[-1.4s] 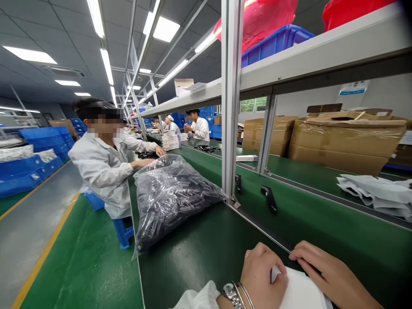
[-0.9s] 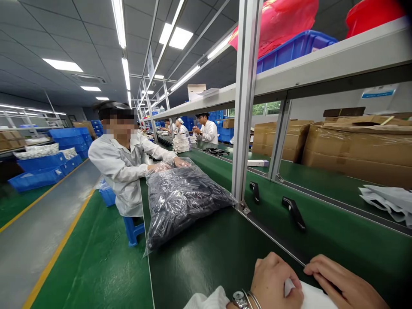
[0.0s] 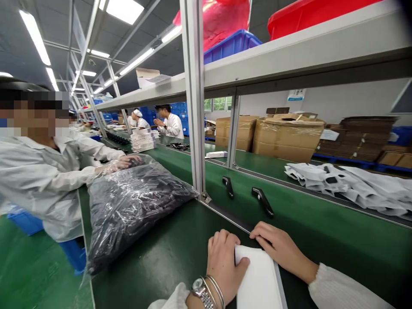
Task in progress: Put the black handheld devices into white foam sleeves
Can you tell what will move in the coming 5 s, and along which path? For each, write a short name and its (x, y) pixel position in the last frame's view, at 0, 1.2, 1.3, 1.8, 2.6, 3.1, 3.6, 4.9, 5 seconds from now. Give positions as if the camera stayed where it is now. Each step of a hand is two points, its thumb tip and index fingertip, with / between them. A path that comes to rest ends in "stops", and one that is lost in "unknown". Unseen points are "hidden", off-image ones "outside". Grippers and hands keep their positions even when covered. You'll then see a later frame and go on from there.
black handheld device: (228, 186) (265, 221) (261, 225) (273, 220) hidden hidden hidden hidden hidden
black handheld device: (263, 201) (263, 201) (263, 201) (263, 201) (263, 201) (345, 226) (279, 216) hidden hidden
white foam sleeve: (257, 279) (271, 283) (273, 281) (270, 284) (286, 234) (317, 214) stops
white foam sleeve: hidden hidden hidden hidden (258, 288) (258, 288) (262, 291) (305, 216) (305, 216)
left hand: (241, 260)/(242, 250) (247, 254)/(248, 258) (249, 255)/(251, 259) (251, 257)/(252, 262) (236, 236)/(238, 237) (239, 243)/(239, 254) (247, 252)/(247, 257) (234, 243)/(238, 245) (235, 246)/(239, 246)
right hand: (258, 235)/(252, 241) (259, 226)/(270, 199) (255, 231)/(261, 205) (276, 209)/(284, 194) (268, 198)/(264, 206) (350, 228)/(348, 225) (284, 201)/(289, 190) (257, 230)/(254, 236) (258, 229)/(254, 234)

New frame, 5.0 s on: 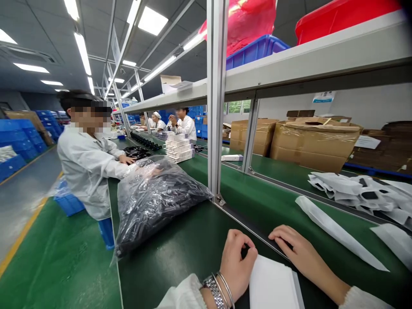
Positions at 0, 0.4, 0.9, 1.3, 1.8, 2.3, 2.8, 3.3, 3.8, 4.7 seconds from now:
left hand: (251, 250)/(254, 252) (253, 257)/(257, 256) (255, 260)/(259, 258) (256, 263)/(260, 259) (256, 264)/(260, 259) stops

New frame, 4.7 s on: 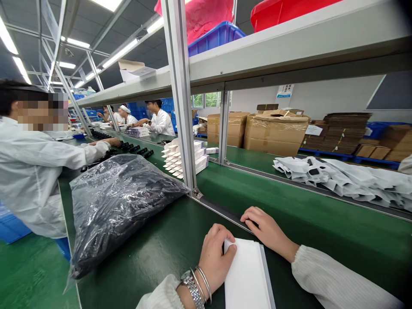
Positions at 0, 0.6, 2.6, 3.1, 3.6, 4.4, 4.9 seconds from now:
right hand: (248, 219)/(243, 224) (247, 220)/(242, 225) (252, 215)/(246, 216) (252, 213)/(246, 215) (251, 215)/(246, 217) (248, 219)/(243, 224) (248, 220)/(243, 225)

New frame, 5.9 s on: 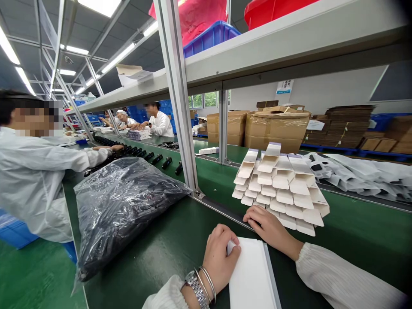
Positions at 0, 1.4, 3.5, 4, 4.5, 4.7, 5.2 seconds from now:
left hand: (234, 248)/(239, 247) (234, 248)/(240, 246) (239, 259)/(239, 254) (238, 258)/(238, 254) (238, 258)/(239, 253) (236, 256)/(238, 251) (236, 251)/(234, 241)

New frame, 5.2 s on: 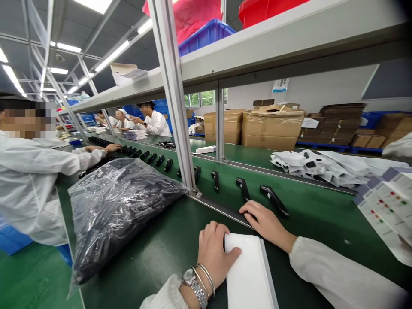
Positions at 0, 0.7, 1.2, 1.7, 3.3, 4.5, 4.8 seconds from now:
black handheld device: (243, 189) (247, 195) (233, 228) hidden hidden hidden hidden
black handheld device: (169, 165) (169, 165) (169, 165) (169, 165) (169, 165) (221, 181) (239, 209)
white foam sleeve: (248, 272) (248, 267) (248, 266) (286, 211) hidden (351, 216) (351, 216)
white foam sleeve: hidden hidden hidden (244, 267) (217, 264) (279, 203) (279, 203)
left hand: (233, 248)/(231, 239) (229, 236)/(235, 239) (233, 233)/(232, 239) (226, 238)/(225, 239) (223, 235)/(222, 237) (227, 236)/(232, 243) (235, 242)/(234, 246)
right hand: (247, 212)/(241, 213) (245, 198)/(253, 182) (234, 224)/(228, 226) (273, 180)/(272, 187) (226, 245)/(227, 257) (221, 188)/(225, 174) (241, 211)/(247, 187)

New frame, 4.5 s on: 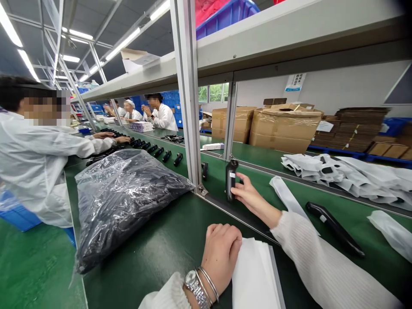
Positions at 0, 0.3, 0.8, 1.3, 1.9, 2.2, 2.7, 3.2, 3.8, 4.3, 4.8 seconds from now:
black handheld device: (231, 180) (257, 215) (240, 239) hidden hidden hidden hidden hidden hidden hidden hidden
black handheld device: (170, 155) (170, 155) (170, 155) (170, 155) (170, 155) (170, 155) (226, 182) (247, 225) hidden hidden hidden
black handheld device: (167, 156) (167, 156) (167, 156) (167, 156) (167, 156) (167, 156) (167, 156) (167, 156) (167, 156) (167, 156) (211, 177)
white foam sleeve: (254, 275) (259, 283) (252, 287) (247, 291) (303, 245) (330, 222) stops
white foam sleeve: hidden hidden hidden hidden (254, 278) (252, 279) (250, 276) (254, 286) (254, 205) (248, 182) (248, 182)
left hand: (235, 239)/(241, 248) (243, 247)/(243, 251) (239, 238)/(239, 247) (239, 243)/(240, 254) (239, 249)/(233, 247) (237, 240)/(236, 252) (236, 241)/(241, 249) (243, 245)/(243, 249) (231, 231)/(232, 236) (236, 244)/(236, 254) (237, 242)/(241, 249)
right hand: (229, 187)/(234, 173) (253, 215)/(259, 189) (245, 230)/(232, 230) (245, 258)/(240, 260) unknown

